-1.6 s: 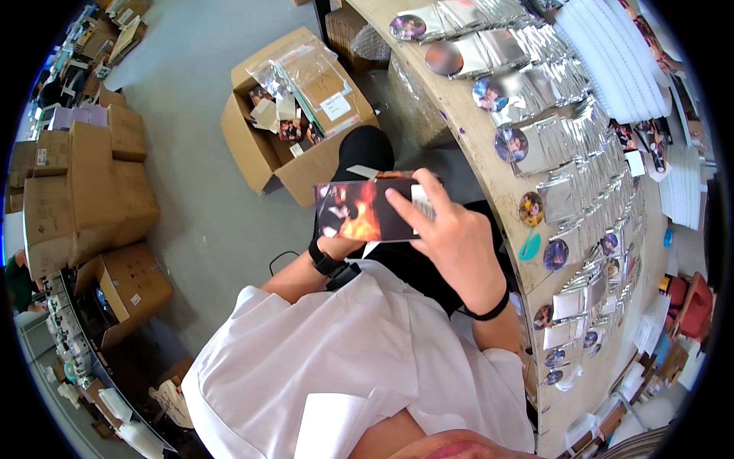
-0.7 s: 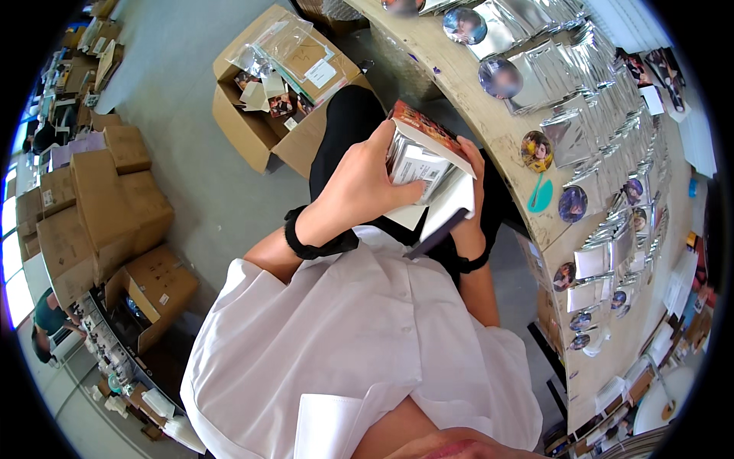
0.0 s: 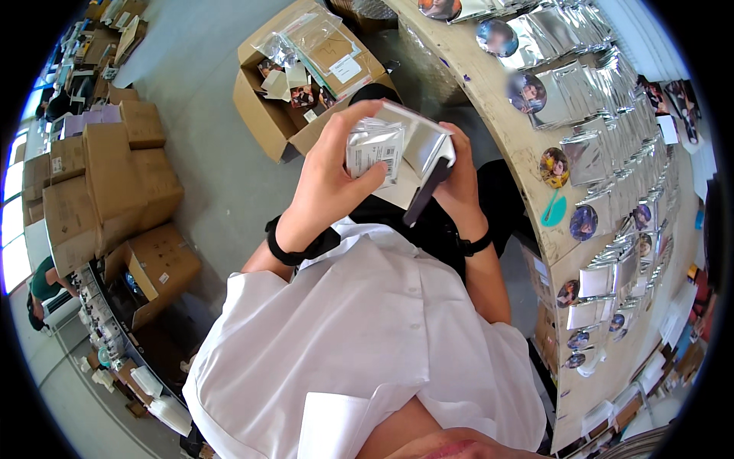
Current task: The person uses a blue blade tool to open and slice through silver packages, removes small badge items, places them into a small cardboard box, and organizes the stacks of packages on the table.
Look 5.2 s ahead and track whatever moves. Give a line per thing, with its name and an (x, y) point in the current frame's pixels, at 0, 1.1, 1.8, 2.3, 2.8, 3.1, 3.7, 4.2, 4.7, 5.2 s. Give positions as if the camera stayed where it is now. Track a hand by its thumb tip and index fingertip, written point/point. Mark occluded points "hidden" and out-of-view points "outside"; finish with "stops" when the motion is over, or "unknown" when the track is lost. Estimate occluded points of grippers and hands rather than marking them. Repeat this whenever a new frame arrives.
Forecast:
small dark printed carton: (415, 155) (379, 165) (371, 190) (402, 133) (275, 82) stops
stack of silver foil packets: (375, 151) (371, 131) (320, 147) (289, 159) (264, 168) (327, 169) (374, 145) (473, 145) (472, 143) (456, 120)
left hand: (377, 168)/(378, 111) (363, 165)/(371, 153) (354, 179)/(369, 162) (273, 162)/(282, 162) (250, 176)/(259, 169) (306, 172)/(316, 160) (362, 136)/(348, 98) (438, 203)/(429, 103) (474, 147)/(462, 113) (440, 115)/(429, 84)
right hand: (420, 174)/(442, 125) (406, 195)/(405, 149) (388, 213)/(368, 167) (389, 169)/(413, 120) (295, 123)/(306, 91) (354, 148)/(350, 137) (371, 147)/(384, 113) (479, 177)/(513, 127) (466, 170)/(501, 137) (436, 163)/(482, 133)

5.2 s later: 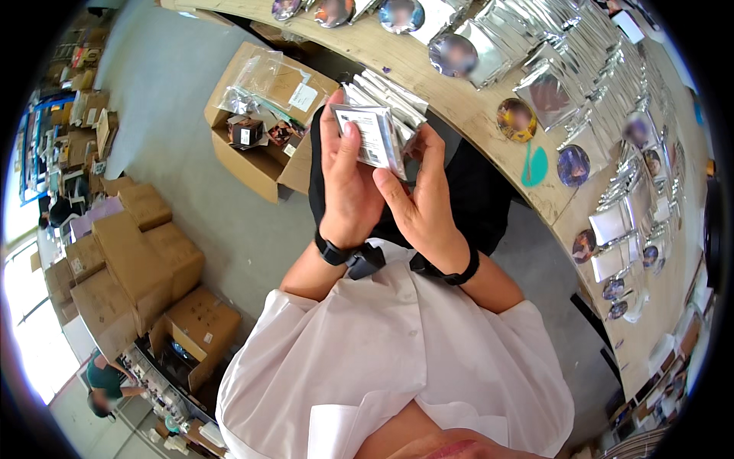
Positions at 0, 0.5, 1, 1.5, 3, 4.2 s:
stack of silver foil packets: (378, 120) (399, 121) (385, 125) (366, 113) (413, 165) (374, 137)
teal blade tool: (534, 165) (534, 165) (534, 165) (536, 164) (503, 106) (403, 193)
left hand: (354, 125)/(345, 96) (326, 124)/(359, 93) (330, 113)/(362, 93) (333, 99)/(366, 87) (420, 158)/(402, 135) (335, 115)/(369, 113)
right hand: (374, 172)/(413, 120) (382, 154)/(432, 118) (354, 160)/(420, 103) (518, 159)/(537, 142) (501, 104)/(510, 94) (406, 183)/(410, 172)

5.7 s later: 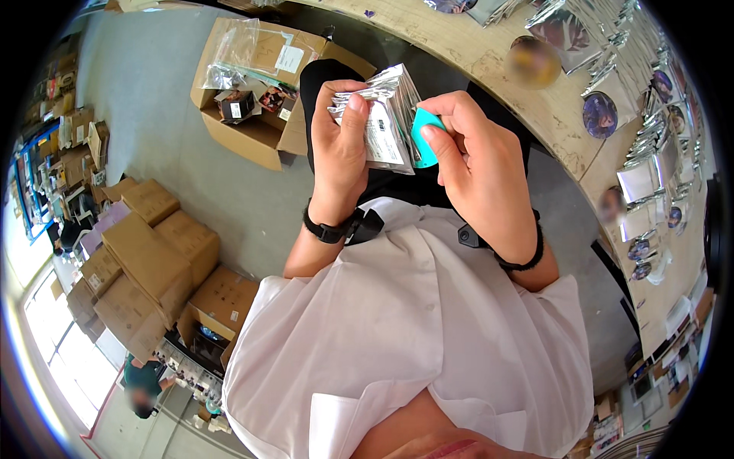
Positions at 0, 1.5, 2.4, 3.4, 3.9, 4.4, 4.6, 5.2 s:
stack of silver foil packets: (381, 117) (359, 105) (335, 99) (383, 133) (356, 109) (353, 111) (355, 112) (402, 159)
teal blade tool: (425, 138) (397, 153) (407, 166) (482, 69) (413, 150) (417, 165) (421, 165) (531, 45)
left hand: (357, 93)/(362, 87) (309, 86)/(349, 79) (288, 84)/(329, 68) (337, 109)/(373, 101) (295, 93)/(346, 78) (294, 94)/(347, 79) (296, 95)/(347, 81) (373, 138)/(383, 122)
right hand: (428, 129)/(432, 117) (400, 138)/(401, 123) (414, 154)/(414, 137) (491, 58)/(490, 33) (416, 141)/(419, 127) (420, 152)/(423, 139) (423, 153)/(426, 140) (539, 36)/(541, 13)

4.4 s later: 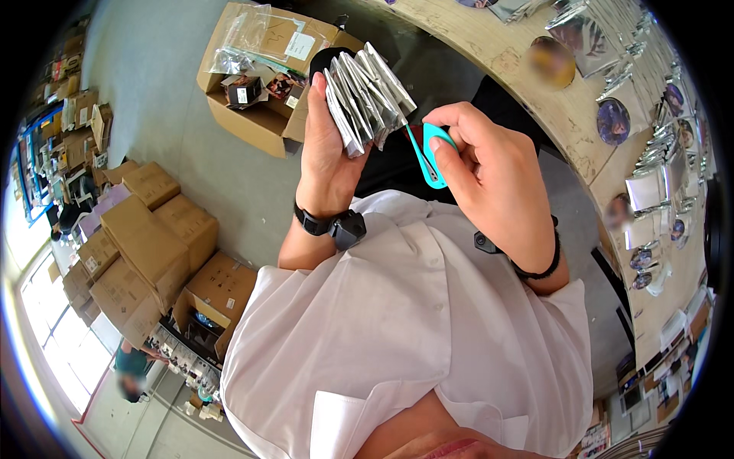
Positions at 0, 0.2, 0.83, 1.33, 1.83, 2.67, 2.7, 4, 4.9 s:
stack of silver foil packets: (367, 99) (369, 99) (416, 150) (362, 101) (365, 104) (366, 105) (366, 106) (432, 90) (477, 90)
teal blade tool: (434, 156) (437, 156) (559, 45) (438, 142) (440, 150) (441, 154) (441, 154) (575, 123) (579, 125)
left hand: (307, 77)/(363, 66) (310, 78)/(363, 68) (388, 126)/(398, 111) (305, 84)/(359, 70) (304, 86)/(361, 70) (303, 87)/(360, 75) (306, 87)/(359, 74) (369, 58)/(427, 54) (456, 116)/(414, 26)
right hand: (437, 143)/(441, 130) (440, 144)/(444, 131) (567, 37)/(568, 16) (441, 129)/(443, 114) (445, 139)/(444, 121) (445, 143)/(447, 126) (445, 143)/(447, 126) (584, 119)/(594, 107) (464, 107)/(511, 61)

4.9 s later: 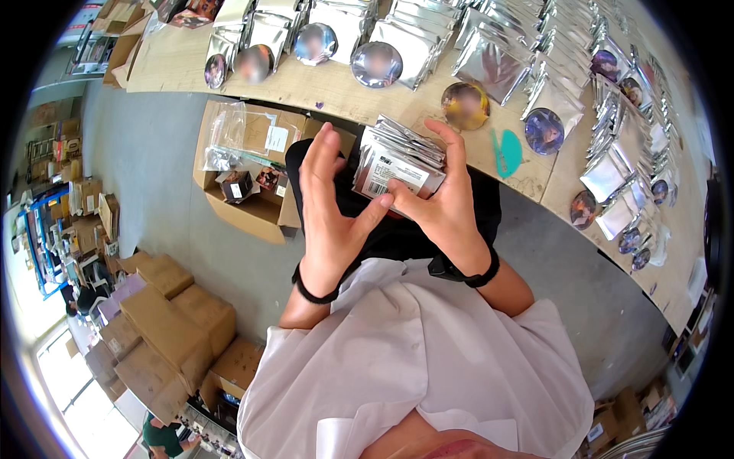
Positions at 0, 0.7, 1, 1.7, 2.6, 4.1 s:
stack of silver foil packets: (400, 163) (352, 183) (358, 213) (370, 236) (382, 259) (400, 247)
single slit silver packet: hidden hidden hidden hidden (404, 266) (410, 250)
left hand: (388, 191)/(331, 132) (362, 201)/(351, 141) (342, 223)/(380, 167) (366, 255)/(385, 172) (388, 306)/(407, 221) (389, 268)/(425, 208)
right hand: (390, 183)/(426, 124) (383, 211)/(381, 169) (385, 231)/(365, 180) (399, 272)/(365, 190) (420, 266)/(415, 256) (415, 184)/(412, 181)

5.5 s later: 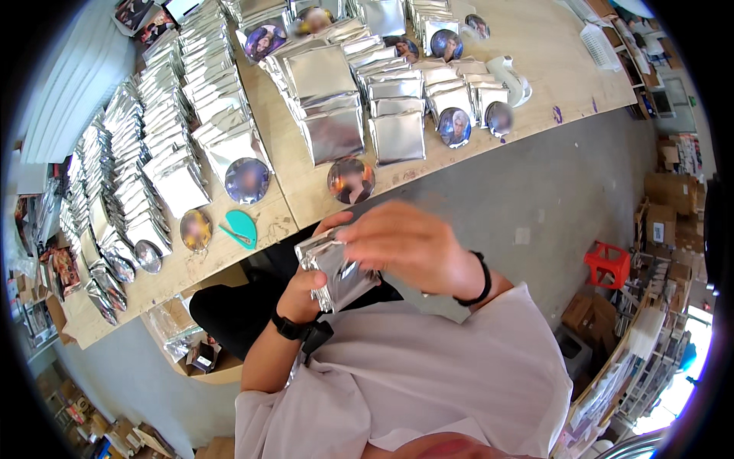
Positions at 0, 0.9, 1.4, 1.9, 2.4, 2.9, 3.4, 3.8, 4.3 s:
stack of silver foil packets: (336, 270) (304, 294) (287, 303) (274, 305) (248, 320) (254, 318) (268, 299) (276, 305) (287, 317)
slit silver packet with barcode: hidden (296, 267) (277, 276) (261, 287) (242, 295) (249, 295) (243, 281) (249, 283) (261, 281)
round metal-backed pin badge: hidden (317, 286) (285, 288) (278, 302) (269, 321) (272, 310) (250, 294) hidden hidden
left hand: (322, 279)/(347, 221) (266, 280)/(309, 236) (250, 281)/(286, 258) (235, 289)/(269, 255) (221, 315)/(230, 252) (228, 312)/(241, 255) (220, 283)/(249, 260) (226, 284)/(256, 253) (258, 310)/(286, 256)
right hand: (367, 260)/(355, 254) (328, 288)/(329, 281) (297, 293)/(296, 285) (288, 303)/(286, 299) (280, 317)/(274, 313) (285, 318)/(279, 311) (274, 299)/(265, 296) (268, 297)/(261, 294) (282, 291)/(261, 274)

